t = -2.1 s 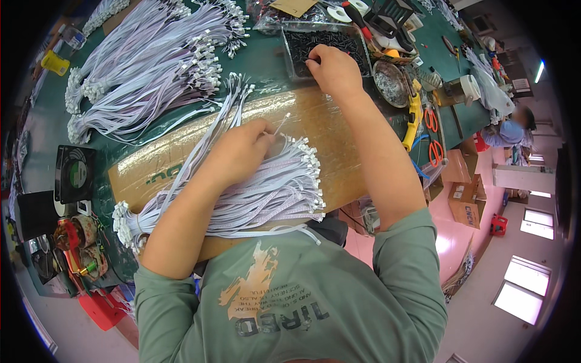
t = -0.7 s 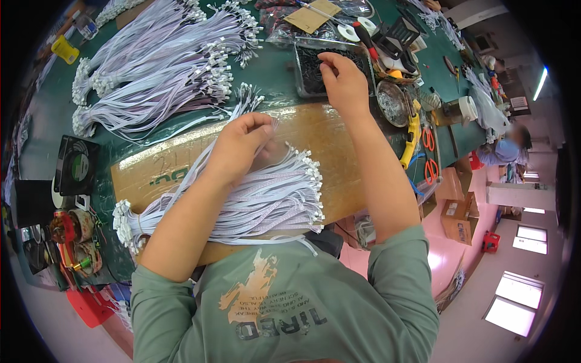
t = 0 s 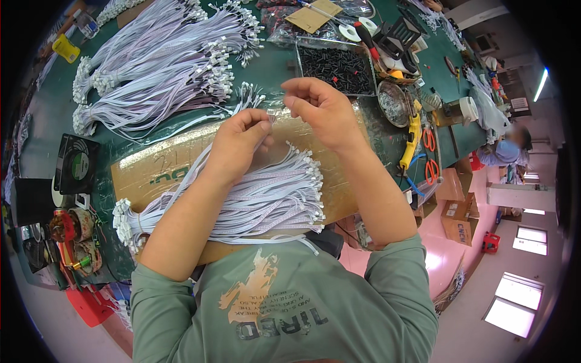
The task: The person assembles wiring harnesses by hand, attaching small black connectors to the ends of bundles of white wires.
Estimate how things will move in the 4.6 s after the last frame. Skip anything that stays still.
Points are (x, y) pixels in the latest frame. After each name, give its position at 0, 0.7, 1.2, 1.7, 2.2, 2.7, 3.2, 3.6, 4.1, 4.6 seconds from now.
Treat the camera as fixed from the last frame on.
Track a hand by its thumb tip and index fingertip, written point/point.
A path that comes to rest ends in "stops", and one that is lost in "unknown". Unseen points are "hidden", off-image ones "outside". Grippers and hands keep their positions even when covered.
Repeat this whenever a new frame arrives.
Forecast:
left hand: (267, 123)/(272, 121) (268, 125)/(273, 121) (269, 125)/(272, 121) (269, 125)/(272, 121) (269, 124)/(271, 120) (268, 124)/(268, 117) (284, 161)/(282, 155) (272, 151)/(272, 149) (280, 162)/(274, 154) (266, 143)/(270, 133)
right hand: (287, 103)/(284, 87) (286, 103)/(282, 89) (285, 106)/(280, 96) (286, 100)/(279, 87) (282, 110)/(276, 95) (280, 121)/(274, 103) (299, 93)/(298, 76) (295, 179)/(288, 163) (304, 143)/(312, 124) (293, 181)/(289, 161)

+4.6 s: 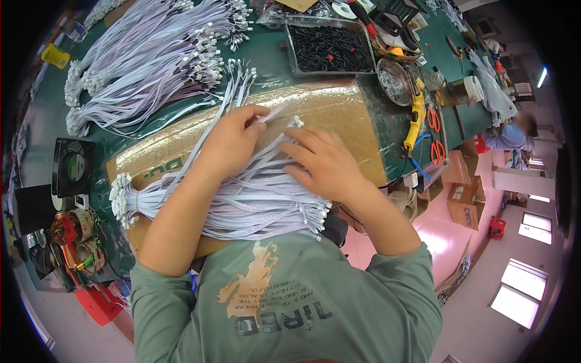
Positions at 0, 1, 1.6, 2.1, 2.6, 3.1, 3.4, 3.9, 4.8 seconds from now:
white ribbon wire: (267, 118) (261, 129) (256, 141) (252, 142) (252, 143) (253, 143) (253, 145) (253, 145) (250, 122)
small black connector sleeve: hidden hidden hidden (281, 93) (275, 98) (277, 99) (274, 106) (275, 108) (264, 98)
left hand: (261, 127)/(265, 118) (268, 116)/(271, 111) (265, 115)/(263, 109) (263, 115)/(263, 110) (265, 118)/(264, 112) (266, 117)/(266, 111) (266, 119)/(268, 114) (266, 119)/(267, 113) (284, 154)/(282, 145)
right hand: (290, 166)/(285, 145) (310, 54)/(307, 50) (316, 48)/(317, 43) (289, 92)/(282, 72) (283, 96)/(274, 77) (284, 98)/(275, 76) (282, 106)/(268, 84) (284, 111)/(263, 88) (299, 66)/(298, 49)

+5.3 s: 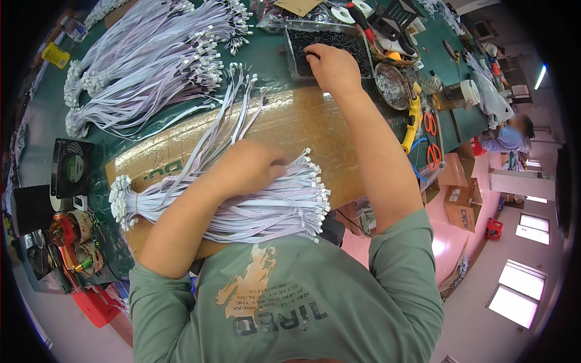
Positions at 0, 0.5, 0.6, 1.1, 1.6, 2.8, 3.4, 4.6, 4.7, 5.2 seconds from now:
white ribbon wire: hidden (267, 115) (264, 114) (240, 152) (237, 155) (238, 153) (238, 154) (258, 117) (258, 117) hidden
white ribbon wire: hidden hidden hidden hidden hidden hidden hidden (290, 149) (280, 133) (273, 124)
white ribbon wire: hidden hidden hidden hidden hidden hidden hidden hidden (279, 151) (269, 162)
small black connector sleeve: hidden hidden hidden (284, 107) (281, 115) (283, 106) (272, 111) (268, 111) (268, 111) hidden
left hand: (281, 173)/(283, 163) (268, 124)/(272, 119) (268, 122)/(271, 118) (265, 122)/(266, 115) (268, 125)/(269, 118) (268, 124)/(268, 118) (268, 125)/(268, 116) (278, 165)/(285, 153) (271, 144)/(280, 130) (272, 129)/(276, 122)
right hand: (310, 59)/(310, 51) (309, 68)/(307, 61) (300, 87)/(293, 79) (292, 108)/(290, 96) (289, 116)/(286, 103) (295, 106)/(288, 100) (285, 117)/(276, 108) (308, 61)/(307, 52) (312, 55)/(310, 47) (298, 82)/(297, 67)

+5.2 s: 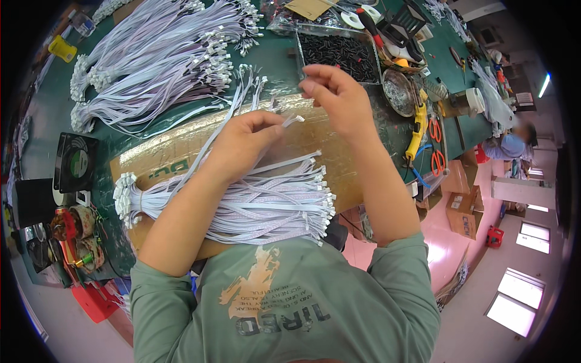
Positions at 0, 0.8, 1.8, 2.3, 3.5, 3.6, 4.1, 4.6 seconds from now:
white ribbon wire: (281, 126) (261, 157) (260, 157) (279, 122) (267, 119) (267, 119) hidden hidden
white ribbon wire: hidden hidden hidden hidden (311, 158) (296, 153) (262, 150) (264, 147)
small black connector sleeve: (300, 89) (296, 112) (291, 115) (282, 112) hidden hidden hidden hidden
left hand: (280, 131)/(284, 125) (281, 132)/(281, 124) (282, 133)/(282, 122) (280, 126)/(275, 111) (299, 164)/(303, 156) (297, 148)/(298, 144) (275, 124)/(275, 120) (272, 118)/(272, 115)
right hand: (308, 86)/(306, 71) (304, 111)/(301, 93) (298, 112)/(293, 91) (292, 109)/(286, 93) (329, 55)/(327, 51) (329, 56)/(329, 51) (305, 113)/(302, 106) (300, 120)/(291, 118)

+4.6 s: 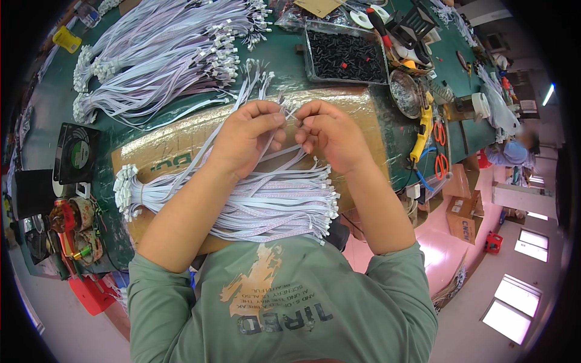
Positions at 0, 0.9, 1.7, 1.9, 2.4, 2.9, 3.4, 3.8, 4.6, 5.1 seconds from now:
white ribbon wire: (269, 143) (292, 127) (274, 148) (271, 147) (270, 145) (285, 138) (288, 138) (288, 138) (267, 144) (267, 137)
small black connector sleeve: hidden hidden hidden (323, 142) (323, 141) (314, 127) (311, 125) (308, 125) (307, 101) (291, 117)
left hand: (279, 114)/(278, 111) (290, 128)/(283, 119) (288, 127)/(291, 122) (287, 124)/(287, 118) (283, 124)/(284, 118) (286, 130)/(290, 122) (287, 131)/(291, 123) (288, 131)/(292, 123) (280, 117)/(282, 109) (275, 116)/(275, 106)
right hand: (307, 118)/(298, 115) (306, 128)/(307, 133) (338, 113)/(329, 103) (339, 105)/(332, 94) (324, 145)/(326, 138) (319, 131)/(318, 124) (319, 129)/(315, 122) (319, 127)/(316, 121) (316, 107)/(314, 97) (301, 125)/(299, 116)

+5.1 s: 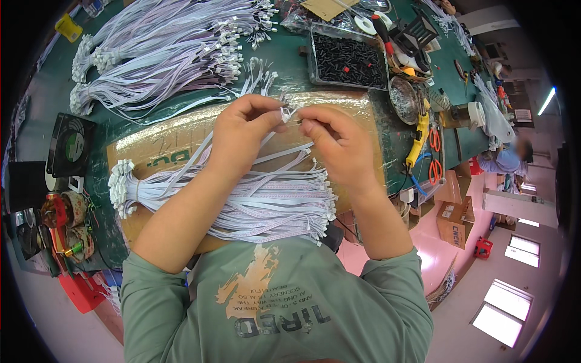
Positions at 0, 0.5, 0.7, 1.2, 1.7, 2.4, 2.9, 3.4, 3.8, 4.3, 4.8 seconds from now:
white ribbon wire: (269, 137) (268, 138) (269, 138) (273, 135) (270, 142) (269, 144) (283, 128) (273, 132) hidden hidden hidden
white ribbon wire: (277, 155) (277, 155) (277, 155) (277, 155) (277, 155) (277, 155) (277, 155) (277, 155) (298, 149) (295, 152) (292, 132)
left hand: (277, 116)/(277, 106) (279, 115)/(279, 108) (279, 116)/(279, 109) (282, 118)/(281, 111) (282, 118)/(281, 107) (282, 117)/(283, 106) (285, 122)/(286, 108) (275, 112)/(271, 96) (294, 139)/(297, 128) stops
right hand: (305, 127)/(302, 117) (302, 126)/(299, 113) (305, 120)/(304, 107) (302, 111)/(310, 82) (310, 116)/(312, 78) (302, 120)/(296, 86) (304, 116)/(303, 88) (308, 117)/(306, 91) (322, 148)/(313, 138) (327, 158)/(313, 151) (307, 125)/(303, 119)

